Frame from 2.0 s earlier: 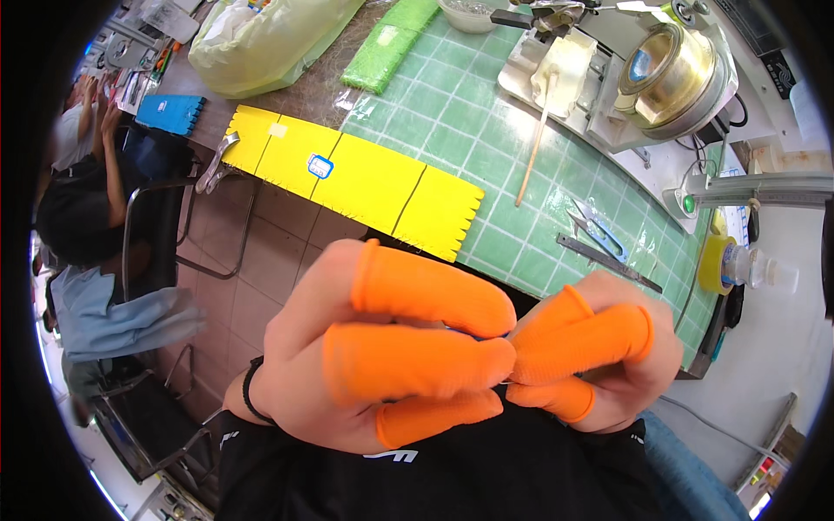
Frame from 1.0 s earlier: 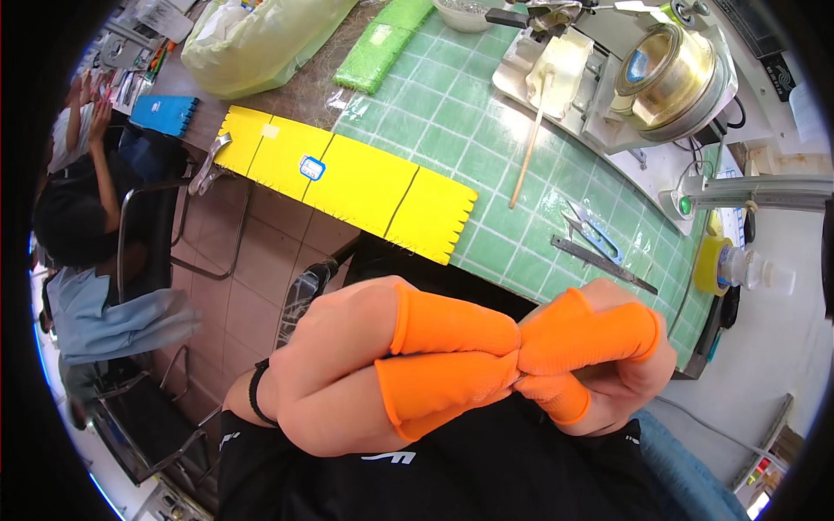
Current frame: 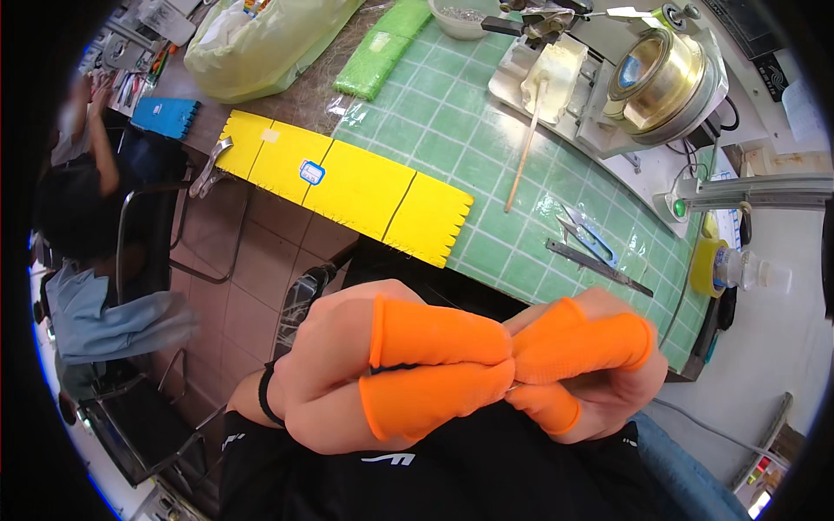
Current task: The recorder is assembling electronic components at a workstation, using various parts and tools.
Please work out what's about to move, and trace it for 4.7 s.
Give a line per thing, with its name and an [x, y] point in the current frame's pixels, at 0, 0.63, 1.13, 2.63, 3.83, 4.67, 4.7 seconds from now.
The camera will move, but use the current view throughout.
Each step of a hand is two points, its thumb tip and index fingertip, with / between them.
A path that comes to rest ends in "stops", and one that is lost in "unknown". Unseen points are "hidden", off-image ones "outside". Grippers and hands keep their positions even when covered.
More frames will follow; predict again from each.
yellow notched board with three black lines: [332, 181] [332, 181] [332, 181] [332, 181] [258, 212] hidden hidden
metal spring clip: [210, 167] [210, 167] [210, 167] [210, 167] [245, 157] [179, 180] [179, 180]
left hand: [470, 375]/[487, 364] [463, 369]/[478, 372] [474, 378]/[466, 364] [406, 275]/[417, 257] [228, 169]/[239, 176] [112, 209]/[132, 147] [82, 235]/[110, 135]
right hand: [495, 398]/[530, 347] [504, 402]/[528, 344] [491, 388]/[514, 357] [458, 271]/[453, 218] [446, 263]/[449, 203] [629, 426]/[813, 285] unknown

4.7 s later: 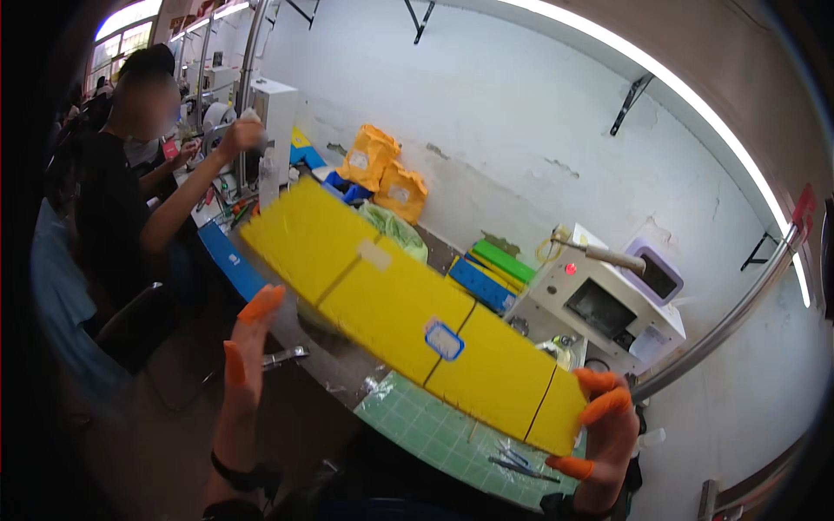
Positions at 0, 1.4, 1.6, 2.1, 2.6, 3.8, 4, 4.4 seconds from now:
yellow notched board with three black lines: [414, 322] [311, 3] [270, 3] outside outside hidden hidden hidden
left hand: [233, 338]/[270, 291] [137, 259]/[162, 175] [239, 241]/[300, 133] [213, 319]/[246, 334] [225, 297]/[264, 317] [300, 198]/[295, 190] [268, 241]/[264, 220] [435, 318]/[428, 305]
right hand: [543, 462]/[586, 418] [594, 117]/[619, 44] [510, 67]/outside outside outside [764, 444]/[762, 398] outside [479, 512]/[474, 500]

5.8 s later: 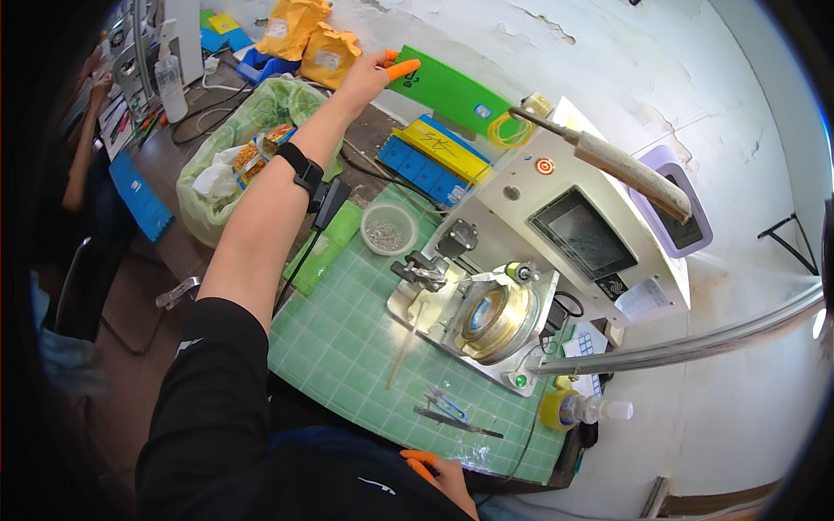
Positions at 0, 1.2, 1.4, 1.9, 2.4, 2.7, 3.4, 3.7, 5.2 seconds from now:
green notched board: [459, 99] [441, 121] [446, 122] [455, 147] [456, 121] [389, 85] [250, 385] [265, 369] [471, 277]
yellow notched board with many black lines: [446, 148] [446, 148] [446, 148] [446, 148] [449, 138] [385, 27] [221, 343] [228, 316] [230, 398]
left hand: [413, 69]/[411, 65] [383, 89]/[395, 84] [402, 92]/[411, 83] [425, 136]/[408, 111] [434, 95]/[428, 78] [327, 65]/outside [138, 339]/[139, 293] [167, 303]/[190, 288] [146, 334]/[153, 338]
right hand: [408, 464]/[405, 453] [412, 463]/[408, 453] [410, 466]/[407, 454] [410, 465]/[405, 455] [410, 464]/[406, 454] [410, 462]/[407, 450] [380, 476]/[372, 441] [337, 441]/[336, 386] [466, 435]/[458, 366]

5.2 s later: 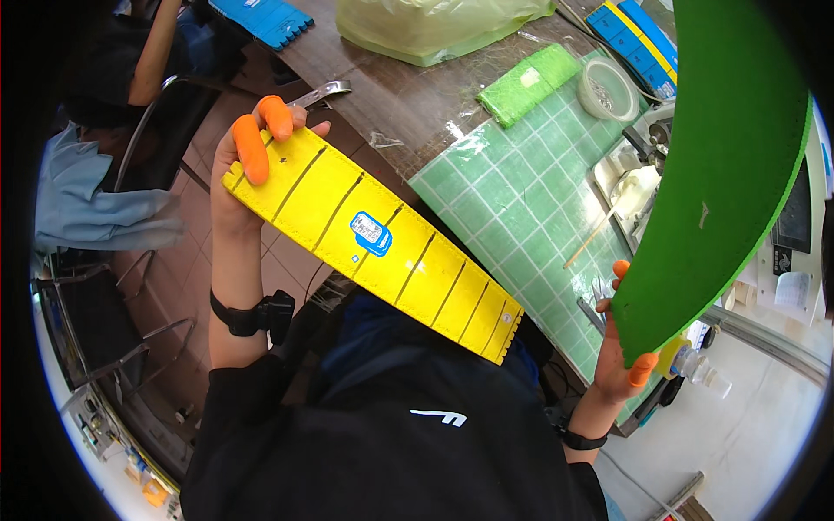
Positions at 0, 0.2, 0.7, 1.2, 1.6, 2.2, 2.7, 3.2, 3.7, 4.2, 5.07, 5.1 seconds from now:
green notched board: [723, 182] [717, 184] [697, 183] [652, 166] [485, 135] [451, 177] stops
yellow notched board with many black lines: [378, 241] [386, 239] [398, 225] [408, 177] [418, 170] [467, 229] stops
sheet of blue-bordered labels: [709, 308] [709, 308] [709, 308] [709, 308] [709, 308] [709, 308] [709, 308] [705, 330] [735, 357] [628, 456] [641, 351] [639, 353]
left hand: [251, 142]/[265, 144] [249, 142]/[267, 142] [268, 123]/[269, 139] [272, 98]/[293, 72] [304, 105]/[318, 86] [324, 204]/[331, 200] [386, 272]/[397, 256] [444, 318]/[453, 305] [442, 360]/[456, 339] [512, 501]/[603, 441] [564, 363]/[608, 355] [567, 367]/[605, 354]
right hand: [658, 353]/[656, 270] [651, 354]/[654, 275] [649, 347]/[648, 272] [627, 360]/[635, 280] [556, 337]/[600, 270] [505, 303]/[548, 247] [640, 410]/[647, 398] [691, 375]/[696, 371] [721, 385]/[726, 380] [622, 475]/[628, 471] [590, 380]/[600, 362] [587, 381]/[597, 364]

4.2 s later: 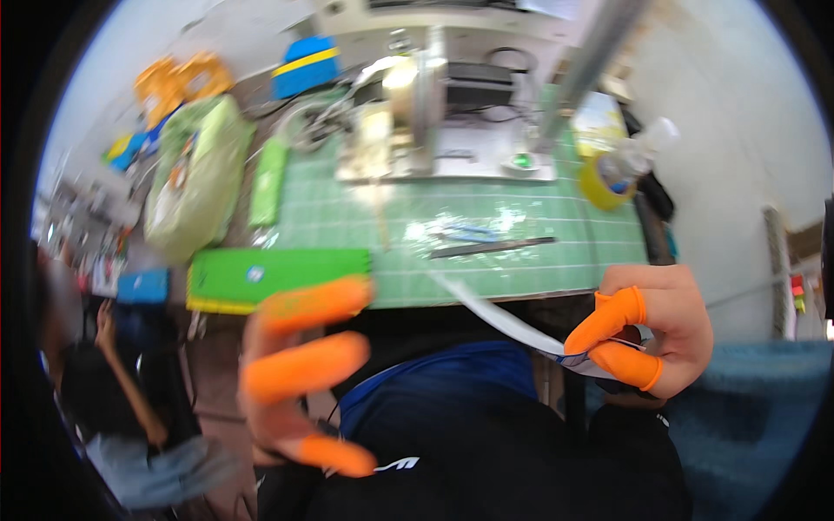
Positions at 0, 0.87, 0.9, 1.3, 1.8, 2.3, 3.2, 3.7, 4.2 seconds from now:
sheet of blue-bordered labels: [528, 333] [494, 231] [494, 234] [518, 260] [475, 269] [463, 272] stops
small blue-bordered label sticker: hidden [416, 279] [415, 283] [419, 297] [250, 290] [248, 271] stops
left hand: [381, 469]/[357, 354] [425, 315]/[401, 277] [428, 316]/[404, 278] [421, 320]/[409, 295] [251, 301]/[242, 297] [255, 279]/[248, 281] [250, 277]/[242, 278] [261, 279]/[254, 279] [255, 276]/[249, 276]
right hand: [604, 348]/[589, 342] [451, 305]/[440, 283] [451, 308]/[440, 287] [445, 341]/[432, 304] [471, 340]/[476, 293] [459, 334]/[458, 297] [460, 327]/[449, 284] [461, 328]/[454, 286] [460, 330]/[453, 292]

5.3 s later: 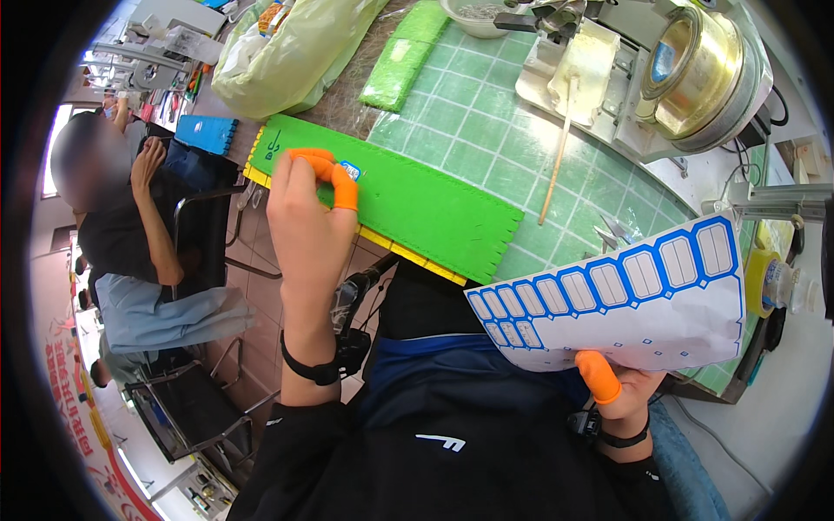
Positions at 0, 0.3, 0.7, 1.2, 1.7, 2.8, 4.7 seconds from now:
green notched board: [382, 191] [382, 191] [382, 191] [382, 191] [382, 191] [382, 191] [443, 121]
sheet of blue-bordered labels: [612, 303] [616, 303] [614, 301] [614, 303] [611, 303] [498, 314] [427, 319]
small blue-bordered label sticker: [343, 167] [327, 165] [345, 171] [349, 175] [344, 176] [344, 176] [296, 0]
left hand: [337, 174]/[327, 177] [325, 167]/[317, 171] [337, 174]/[325, 175] [349, 198]/[343, 182] [336, 201]/[335, 169] [468, 345]/[478, 314] [401, 318]/[405, 259]
right hand: [567, 369]/[591, 331] [568, 367]/[594, 329] [568, 371]/[595, 333] [567, 371]/[591, 333] [566, 367]/[587, 334] [580, 412]/[714, 328] [551, 366]/[713, 245]

